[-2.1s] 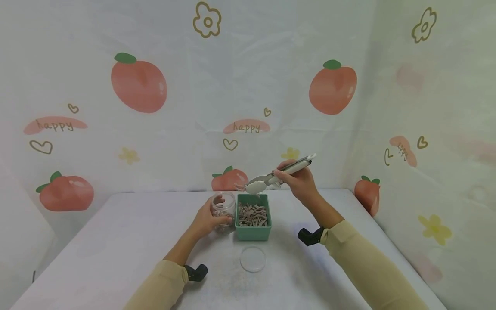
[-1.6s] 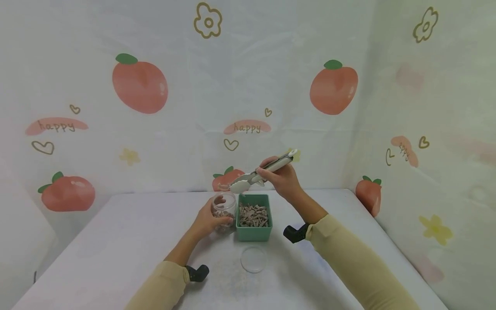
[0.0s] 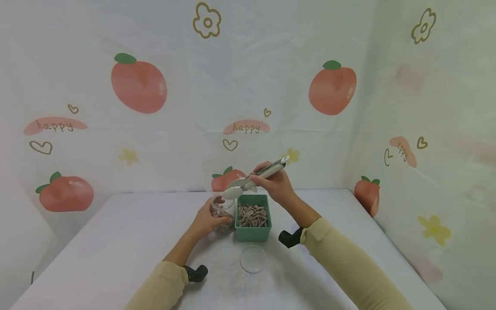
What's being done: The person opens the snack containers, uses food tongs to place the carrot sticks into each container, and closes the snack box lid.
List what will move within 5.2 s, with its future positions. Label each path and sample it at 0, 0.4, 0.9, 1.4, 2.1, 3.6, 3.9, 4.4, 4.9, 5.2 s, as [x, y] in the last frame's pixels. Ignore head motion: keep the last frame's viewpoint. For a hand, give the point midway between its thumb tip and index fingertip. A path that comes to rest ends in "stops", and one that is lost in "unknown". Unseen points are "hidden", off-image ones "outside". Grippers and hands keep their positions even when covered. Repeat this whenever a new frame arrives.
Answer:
metal food tongs with white tips: [255, 178] [265, 176] [276, 180] [273, 193] [268, 203] [267, 205] [267, 204] [269, 203] [271, 202] [272, 201]
right hand: [250, 175] [261, 172] [271, 176] [271, 189] [265, 200] [261, 206] [260, 205] [263, 204] [265, 202] [267, 200]

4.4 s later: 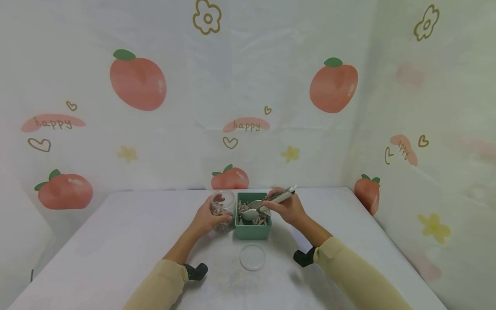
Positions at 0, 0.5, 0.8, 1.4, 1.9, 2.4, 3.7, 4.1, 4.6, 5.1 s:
metal food tongs with white tips: [269, 201] [271, 201] [273, 199] [274, 194] [274, 188] [271, 182] [252, 182] [249, 183] [249, 186] [250, 188]
bunch of pale snack sticks: [247, 212] [248, 210] [249, 208] [250, 204] [248, 197] [244, 190] [225, 189] [223, 192] [222, 195] [222, 199]
right hand: [263, 202] [266, 200] [267, 199] [268, 193] [267, 187] [264, 180] [246, 180] [244, 182] [242, 185] [244, 186]

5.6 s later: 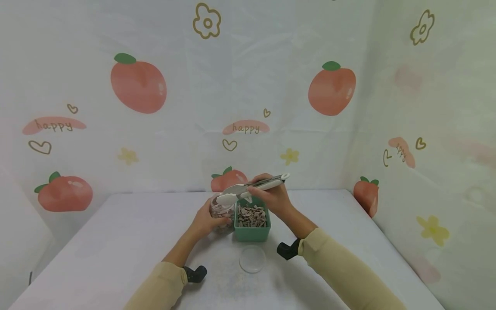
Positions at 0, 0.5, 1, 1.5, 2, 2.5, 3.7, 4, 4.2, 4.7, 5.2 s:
metal food tongs with white tips: [253, 189] [262, 185] [269, 184] [274, 190] [272, 198] [269, 201] [264, 204] stops
right hand: [247, 187] [258, 182] [267, 181] [271, 187] [271, 194] [266, 199] [259, 203] stops

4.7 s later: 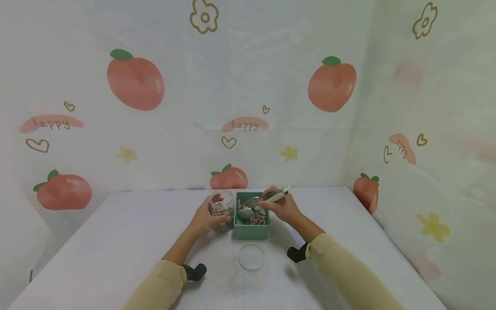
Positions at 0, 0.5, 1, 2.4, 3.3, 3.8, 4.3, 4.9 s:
metal food tongs with white tips: [264, 201] [265, 202] [266, 200] [273, 187] [264, 174] [256, 170] [248, 174] [245, 182]
bunch of pale snack sticks: hidden [245, 208] [245, 206] [247, 192] [234, 178] [225, 174] [219, 178] [218, 188]
right hand: [258, 202] [259, 202] [260, 200] [266, 185] [256, 171] [248, 168] [241, 173] [238, 180]

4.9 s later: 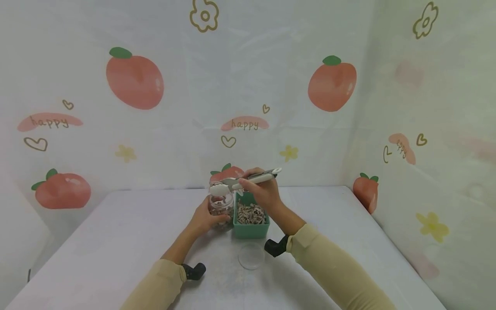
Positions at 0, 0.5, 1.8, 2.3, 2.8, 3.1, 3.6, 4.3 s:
metal food tongs with white tips: [245, 182] [246, 184] [245, 187] [251, 181] [270, 179] [276, 181] [272, 180] [262, 180]
bunch of pale snack sticks: [218, 187] [219, 191] [221, 204] hidden hidden hidden hidden hidden
right hand: [238, 180] [239, 182] [238, 185] [246, 179] [264, 177] [270, 178] [264, 177] [255, 177]

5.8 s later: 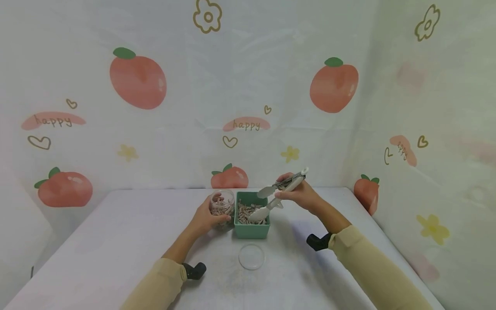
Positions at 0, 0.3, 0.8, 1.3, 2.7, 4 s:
metal food tongs with white tips: [278, 195] [278, 195] [272, 199] [268, 200] [275, 195] [274, 193]
right hand: [274, 189] [272, 192] [266, 199] [263, 199] [270, 193] [271, 191]

